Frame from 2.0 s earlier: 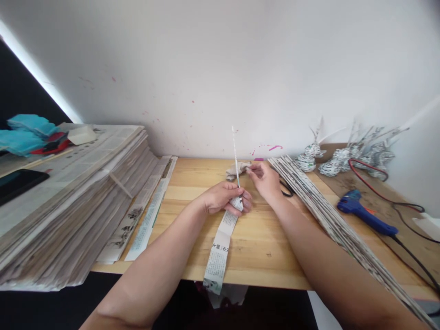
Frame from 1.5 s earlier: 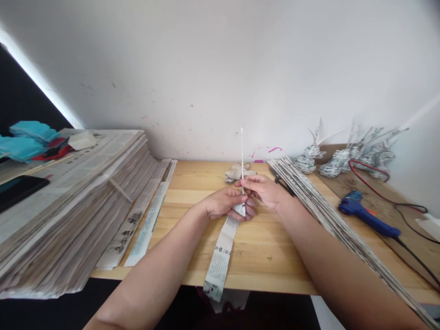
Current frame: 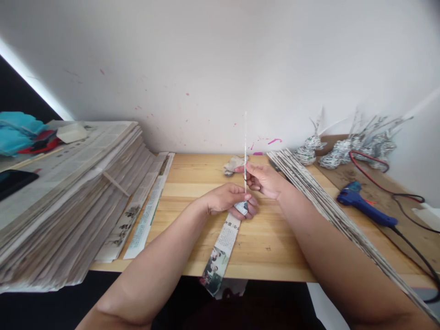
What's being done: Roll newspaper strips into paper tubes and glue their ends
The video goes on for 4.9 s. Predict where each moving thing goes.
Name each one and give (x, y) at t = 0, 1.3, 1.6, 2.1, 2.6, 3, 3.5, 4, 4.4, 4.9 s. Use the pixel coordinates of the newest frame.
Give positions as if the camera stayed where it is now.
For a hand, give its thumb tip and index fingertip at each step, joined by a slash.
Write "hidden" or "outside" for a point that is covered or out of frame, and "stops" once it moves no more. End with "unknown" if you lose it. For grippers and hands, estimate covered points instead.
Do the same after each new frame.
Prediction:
partly rolled newspaper strip: (243, 206) (231, 185) (233, 185) (230, 185) (234, 192) (233, 184) (237, 186) (231, 183) stops
left hand: (256, 196)/(258, 205) (231, 167)/(239, 168) (233, 169)/(241, 170) (234, 172)/(239, 173) (247, 183)/(242, 174) (237, 169)/(230, 173) (238, 174)/(234, 172) (233, 170)/(231, 169) (231, 169)/(229, 169) (229, 168)/(225, 169)
right hand: (244, 166)/(241, 173) (240, 180)/(235, 178) (235, 177)/(236, 181) (240, 175)/(242, 179) (236, 172)/(237, 178) (233, 174)/(236, 175) stops

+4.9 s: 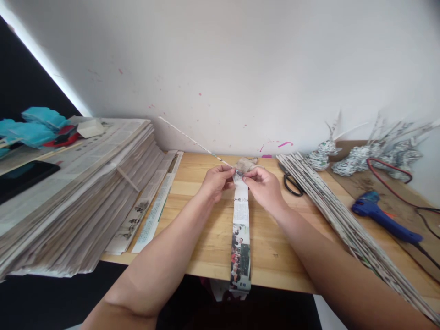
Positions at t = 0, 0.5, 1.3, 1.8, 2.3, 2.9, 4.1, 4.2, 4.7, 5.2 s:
left hand: (238, 169)/(234, 171) (239, 170)/(236, 171) (244, 174)/(242, 176) (244, 176)/(242, 177) (243, 177)/(242, 178) (244, 177)/(241, 180) (243, 170)/(237, 177) (242, 169)/(236, 176) (242, 169)/(237, 175) (238, 172)/(237, 175)
right hand: (243, 178)/(245, 179) (241, 176)/(245, 181) (243, 177)/(244, 180) (243, 178)/(244, 178) (243, 177)/(241, 177) (243, 179)/(241, 178) (241, 180)/(236, 183) (241, 180)/(235, 180) (243, 180)/(237, 175) (240, 181)/(233, 174)

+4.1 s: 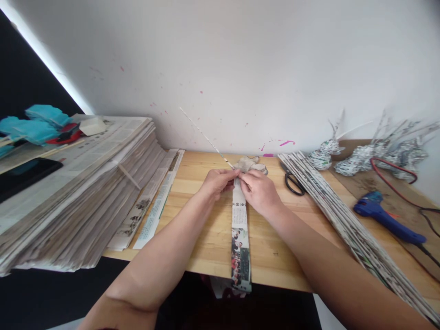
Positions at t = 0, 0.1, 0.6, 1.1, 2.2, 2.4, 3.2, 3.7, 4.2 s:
partly rolled newspaper strip: (237, 184) (237, 184) (238, 182) (235, 183) (238, 180) (237, 180) (236, 183) (238, 188) (244, 196)
left hand: (244, 169)/(238, 176) (242, 168)/(237, 175) (243, 168)/(237, 174) (239, 170)/(238, 174) (237, 165)/(237, 169) (237, 164)/(237, 169) (237, 171)/(240, 175) (246, 176)/(244, 180) (258, 189)/(254, 190)
right hand: (242, 179)/(236, 181) (242, 179)/(236, 179) (243, 179)/(237, 174) (241, 179)/(233, 173) (244, 180)/(241, 174) (244, 174)/(243, 175) (236, 182)/(238, 186) (246, 176)/(246, 181) (247, 176)/(249, 180)

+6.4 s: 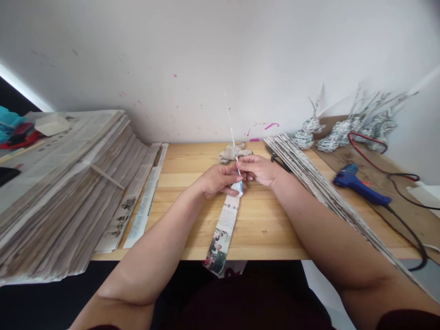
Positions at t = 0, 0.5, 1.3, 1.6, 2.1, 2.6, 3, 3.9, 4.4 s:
partly rolled newspaper strip: (237, 187) (238, 188) (230, 174) (226, 171) (227, 171) (225, 169) (222, 165) (224, 169) (236, 184)
left hand: (247, 179)/(247, 180) (247, 180)/(245, 180) (236, 168)/(235, 165) (228, 162)/(229, 160) (227, 161)/(227, 158) (224, 158)/(226, 157) (218, 154)/(220, 153) (226, 159)/(226, 160) (244, 176)/(244, 177)
right hand: (236, 165)/(237, 170) (234, 165)/(239, 170) (232, 158)/(234, 162) (227, 166)/(228, 158) (231, 165)/(228, 164) (229, 164)/(229, 164) (234, 165)/(234, 165) (230, 169)/(234, 173) (235, 160)/(227, 164)

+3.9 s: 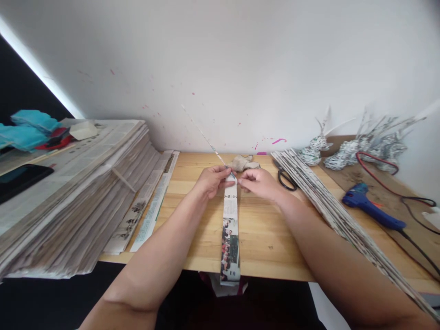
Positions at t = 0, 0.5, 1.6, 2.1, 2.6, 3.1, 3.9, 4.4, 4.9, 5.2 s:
partly rolled newspaper strip: (232, 180) (243, 196) (245, 199) (245, 199) (244, 199) (245, 197) (243, 193) (240, 190) (253, 171) (241, 168)
left hand: (234, 170)/(234, 171) (251, 188)/(251, 189) (256, 195)/(254, 194) (255, 195)/(255, 193) (254, 195)/(255, 192) (255, 191)/(254, 192) (253, 187)/(247, 187) (249, 186)/(241, 183) (223, 207)/(226, 196) (180, 145)/(177, 142)
right hand: (238, 180)/(241, 184) (244, 173)/(236, 176) (244, 174)/(251, 180) (244, 177)/(245, 183) (245, 180)/(243, 184) (243, 178)/(248, 181) (243, 176)/(245, 179) (240, 175)/(245, 176) unknown

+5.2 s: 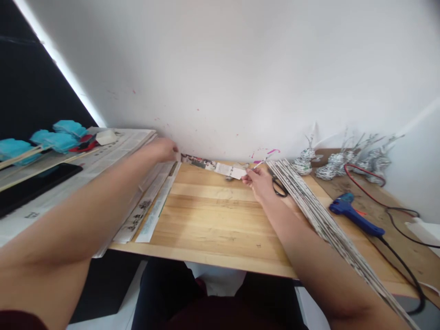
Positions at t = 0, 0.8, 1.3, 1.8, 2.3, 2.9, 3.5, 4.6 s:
partly rolled newspaper strip: (236, 173) (224, 171) (226, 170) (227, 171) (224, 169) (219, 169) stops
left hand: (183, 152)/(181, 149) (230, 171)/(228, 172) (228, 171)/(228, 172) (229, 172)/(229, 173) (225, 170)/(225, 171) stops
right hand: (244, 166)/(252, 171) (232, 174)/(236, 172) (242, 177)/(243, 181) (239, 179)/(237, 178) (241, 176)/(246, 179) (227, 180)/(227, 174) (231, 181)/(230, 180) (229, 183)/(230, 183)

